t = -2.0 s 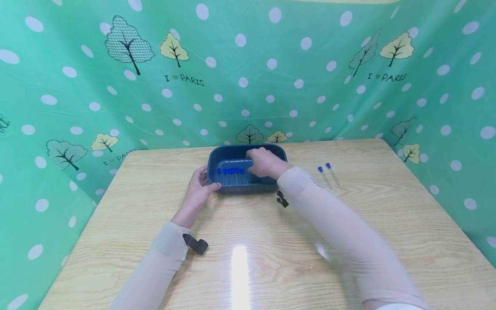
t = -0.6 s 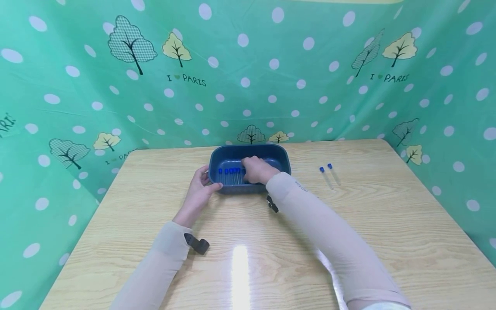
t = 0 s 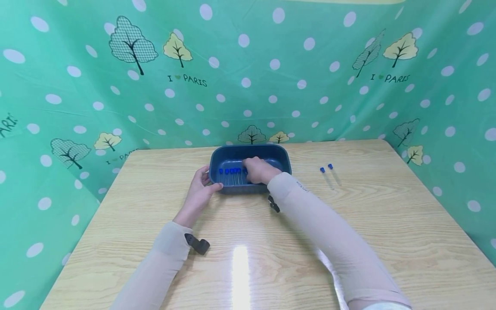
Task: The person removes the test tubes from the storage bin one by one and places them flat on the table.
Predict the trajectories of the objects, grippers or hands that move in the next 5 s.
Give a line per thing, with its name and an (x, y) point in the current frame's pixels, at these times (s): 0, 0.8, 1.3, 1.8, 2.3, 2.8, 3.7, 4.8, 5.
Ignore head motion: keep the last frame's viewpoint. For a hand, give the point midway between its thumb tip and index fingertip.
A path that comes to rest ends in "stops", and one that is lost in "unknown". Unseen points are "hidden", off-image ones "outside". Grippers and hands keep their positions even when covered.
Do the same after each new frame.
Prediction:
clear test tube with blue cap: (245, 177) (246, 177) (247, 176) (248, 175) (249, 171) (250, 168) (255, 167) (264, 165) (266, 164)
right hand: (242, 172) (242, 173) (242, 173) (242, 170) (244, 167) (245, 165) (248, 163) (258, 162) (260, 162)

